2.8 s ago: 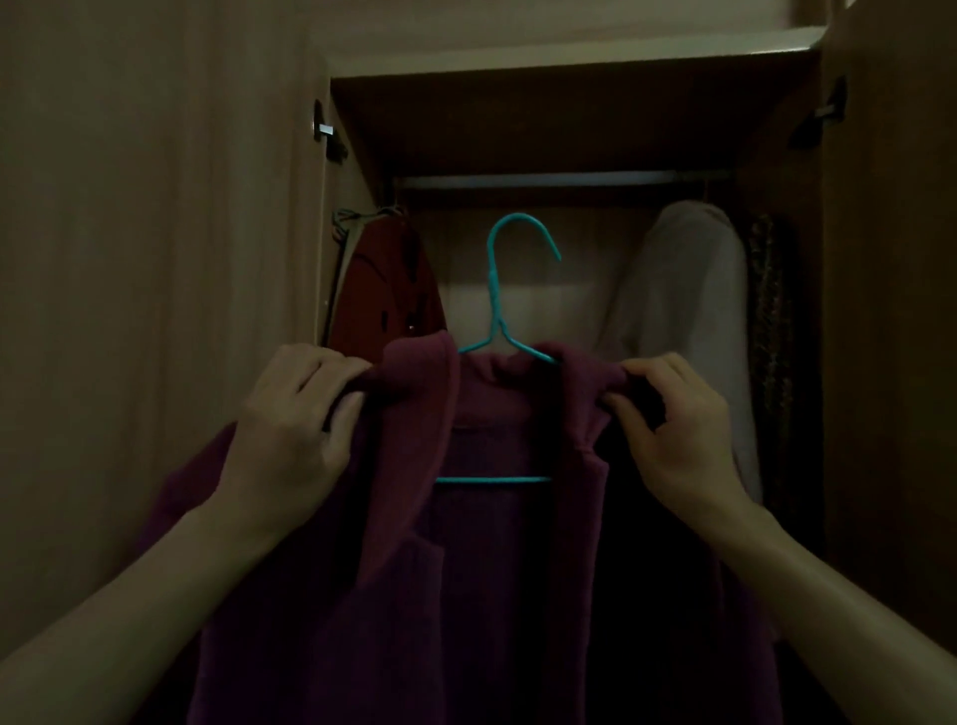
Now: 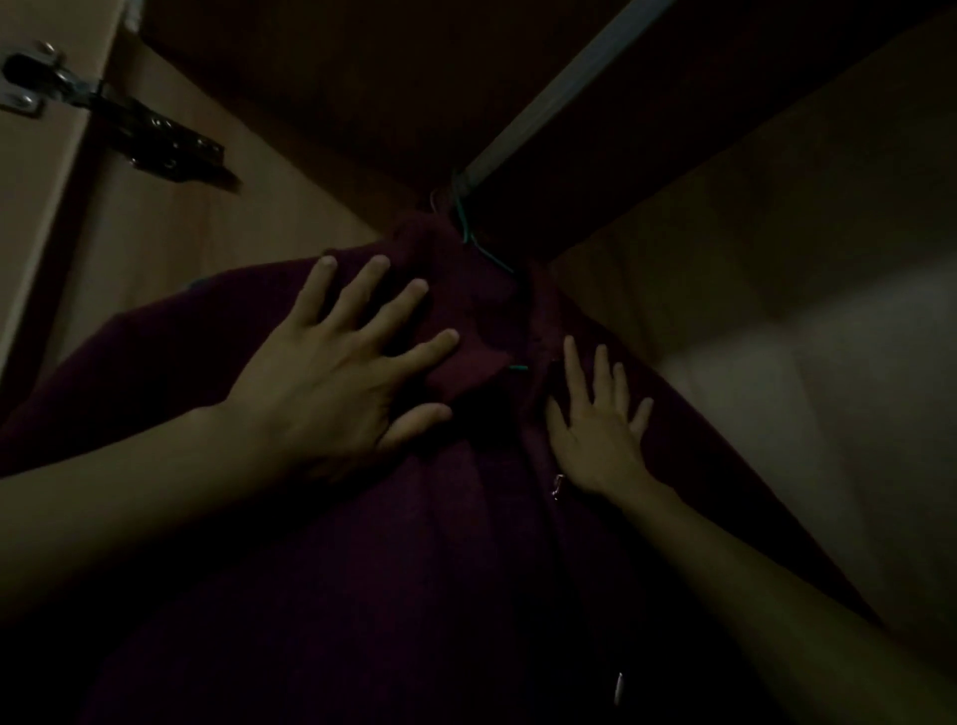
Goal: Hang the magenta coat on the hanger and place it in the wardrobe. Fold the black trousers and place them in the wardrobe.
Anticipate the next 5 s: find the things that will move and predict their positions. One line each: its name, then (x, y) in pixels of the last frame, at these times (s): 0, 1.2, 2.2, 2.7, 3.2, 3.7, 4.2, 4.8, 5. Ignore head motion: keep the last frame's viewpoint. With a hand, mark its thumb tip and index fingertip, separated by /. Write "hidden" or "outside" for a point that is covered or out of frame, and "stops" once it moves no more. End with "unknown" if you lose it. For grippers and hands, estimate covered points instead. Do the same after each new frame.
magenta coat: (434, 523) outside hidden hidden hidden hidden hidden hidden hidden
teal wire hanger: (471, 242) (516, 244) hidden hidden hidden hidden hidden hidden hidden
left hand: (450, 404)/(456, 320) outside/(448, 720) unknown
right hand: (542, 399)/(569, 343) outside unknown

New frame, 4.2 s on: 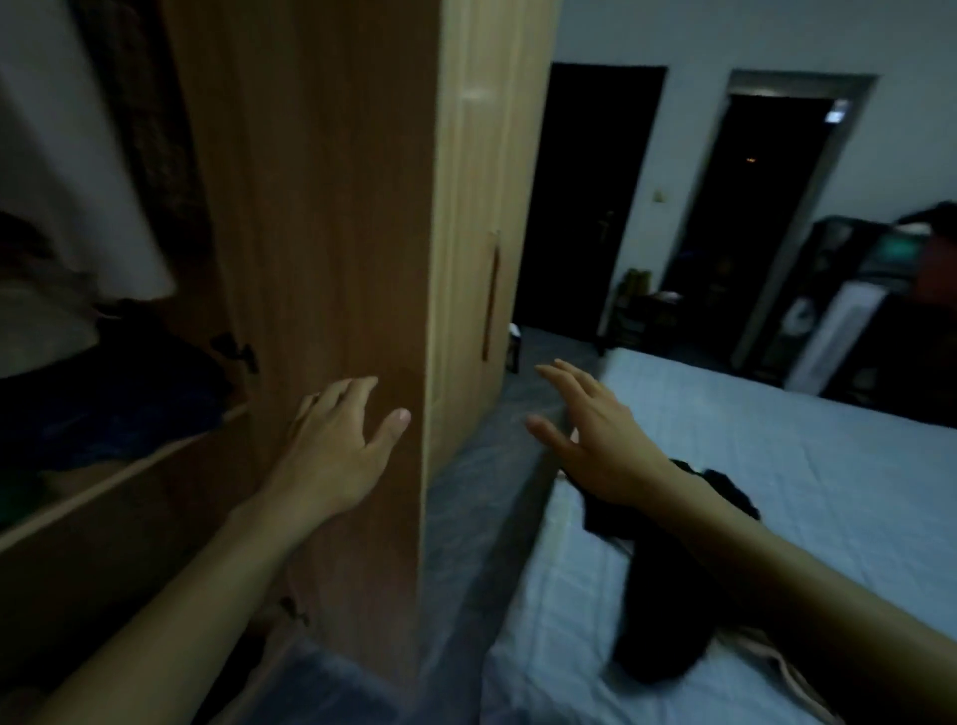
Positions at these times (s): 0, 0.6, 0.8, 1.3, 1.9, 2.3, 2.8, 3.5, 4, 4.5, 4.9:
black trousers: (673, 561) (673, 561) (673, 561) (673, 561) (673, 561) (673, 561) (673, 561) (673, 561) (670, 530) (666, 504) (717, 474)
left hand: (403, 405)/(373, 378) (844, 525)/(782, 475) outside/(893, 563) outside (780, 537)/(750, 510) (766, 514)/(740, 495) (715, 489)/(692, 476) (607, 494)/(597, 489) (591, 533)/(595, 519) (620, 458)/(621, 456) (714, 407)/(720, 403)
right hand: (526, 416)/(538, 360) outside outside outside (876, 611)/(881, 567) (844, 557)/(845, 528) (806, 509)/(804, 486) (637, 487)/(635, 468) (647, 521)/(640, 511) (671, 483)/(666, 480) (737, 431)/(737, 413)

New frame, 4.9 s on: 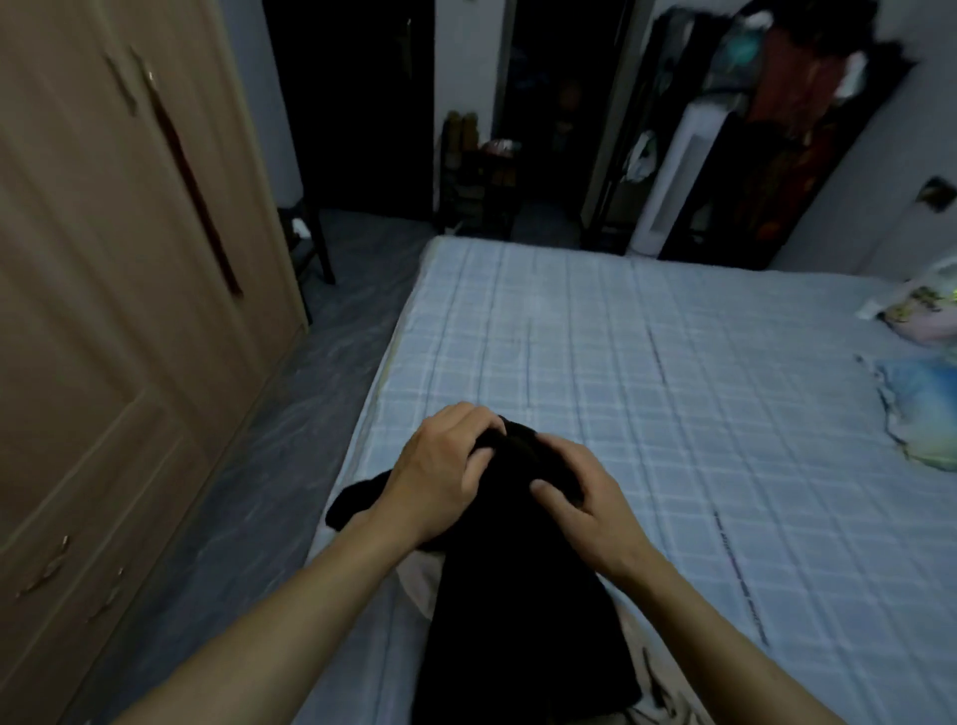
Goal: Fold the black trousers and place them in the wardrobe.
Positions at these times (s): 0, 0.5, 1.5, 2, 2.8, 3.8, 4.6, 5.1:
black trousers: (508, 568) outside outside hidden hidden hidden outside (895, 475)
left hand: (485, 447)/(497, 435) (956, 584)/outside outside unknown
right hand: (533, 486)/(535, 437) (933, 567)/(927, 540) unknown

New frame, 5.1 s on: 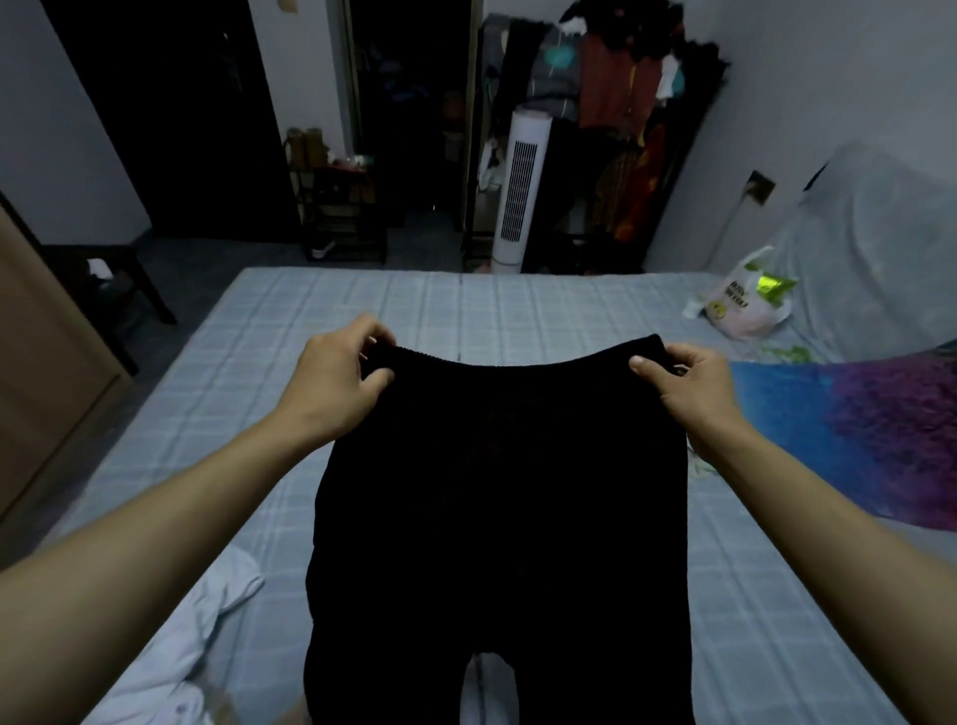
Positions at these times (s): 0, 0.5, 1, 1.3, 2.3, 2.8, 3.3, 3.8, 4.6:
black trousers: (501, 576) (492, 542) (491, 557) (497, 549) (478, 518) (436, 532) (440, 529) (451, 522) (441, 585)
left hand: (387, 373)/(393, 349) (434, 410)/(433, 390) (460, 492)/(455, 464) (466, 487)/(463, 458) (517, 438)/(515, 436) (418, 467)/(409, 453) (410, 461)/(394, 438) (418, 443)/(425, 437) (430, 518)/(423, 488)
right hand: (632, 358)/(630, 354) (577, 412)/(586, 409) (524, 498)/(535, 472) (527, 491)/(542, 457) (507, 471)/(496, 455) (449, 465)/(448, 445) (465, 446)/(467, 424) (498, 443)/(501, 436) (469, 476)/(478, 454)

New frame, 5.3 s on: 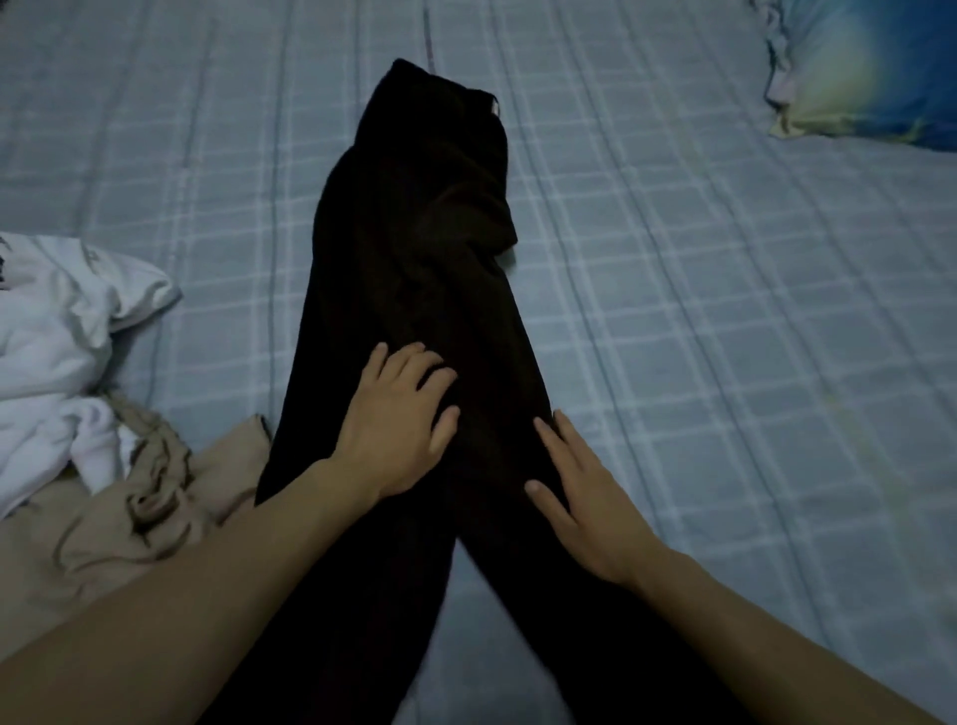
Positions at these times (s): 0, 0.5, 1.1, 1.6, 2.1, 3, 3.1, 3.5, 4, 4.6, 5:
black trousers: (426, 404) (423, 504) (273, 609) (284, 614) (274, 627) outside outside outside (385, 502) (401, 421) (388, 447)
left hand: (454, 409)/(451, 376) (501, 598)/(534, 560) (171, 650)/(205, 626) outside/(200, 699) outside outside outside outside (367, 458)/(361, 394) (377, 423)/(370, 368) (334, 403)/(344, 375)
right hand: (525, 481)/(537, 415) (613, 718)/(636, 681) outside outside outside outside outside outside (406, 485)/(434, 427) (396, 467)/(438, 410) (389, 481)/(424, 420)

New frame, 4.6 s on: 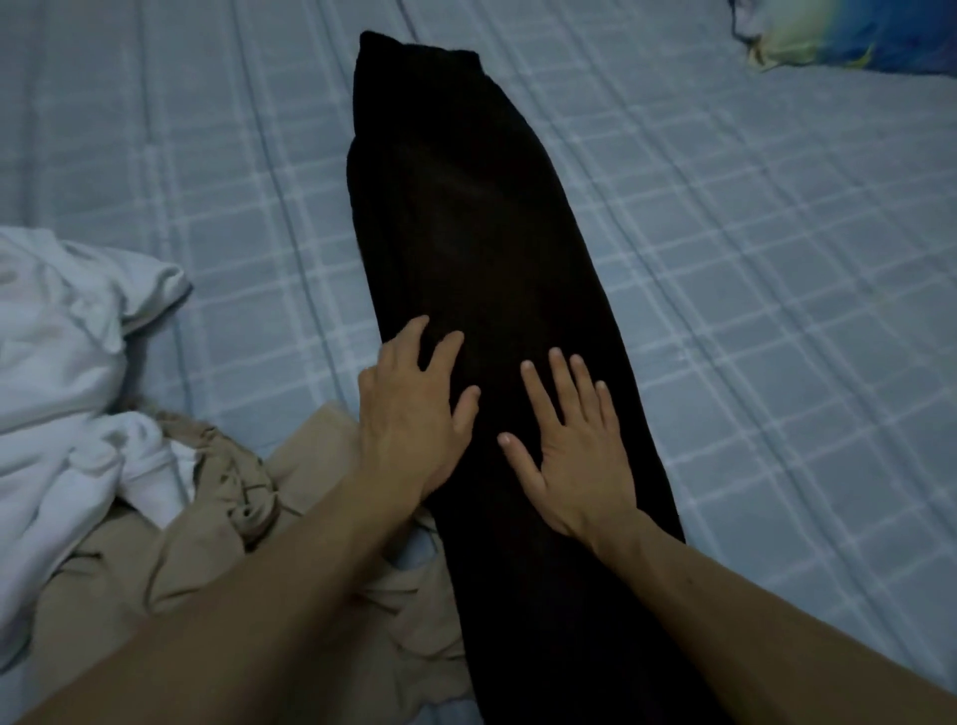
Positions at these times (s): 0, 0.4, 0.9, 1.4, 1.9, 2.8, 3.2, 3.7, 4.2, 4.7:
black trousers: (501, 381) (507, 406) (547, 494) (614, 660) outside (601, 302) (532, 133) (458, 189) (465, 189) (471, 206)
left hand: (476, 388)/(453, 330) (443, 367)/(449, 334) (542, 594)/(540, 514) outside outside (509, 234)/(496, 214) outside (382, 31)/(349, 18) (445, 125)/(431, 97) (471, 210)/(448, 183)
right hand: (508, 430)/(533, 365) (515, 443)/(531, 374) (536, 512)/(546, 435) outside outside (676, 351)/(738, 222) outside (459, 60)/(485, 33) (458, 147)/(470, 109) (481, 214)/(482, 174)

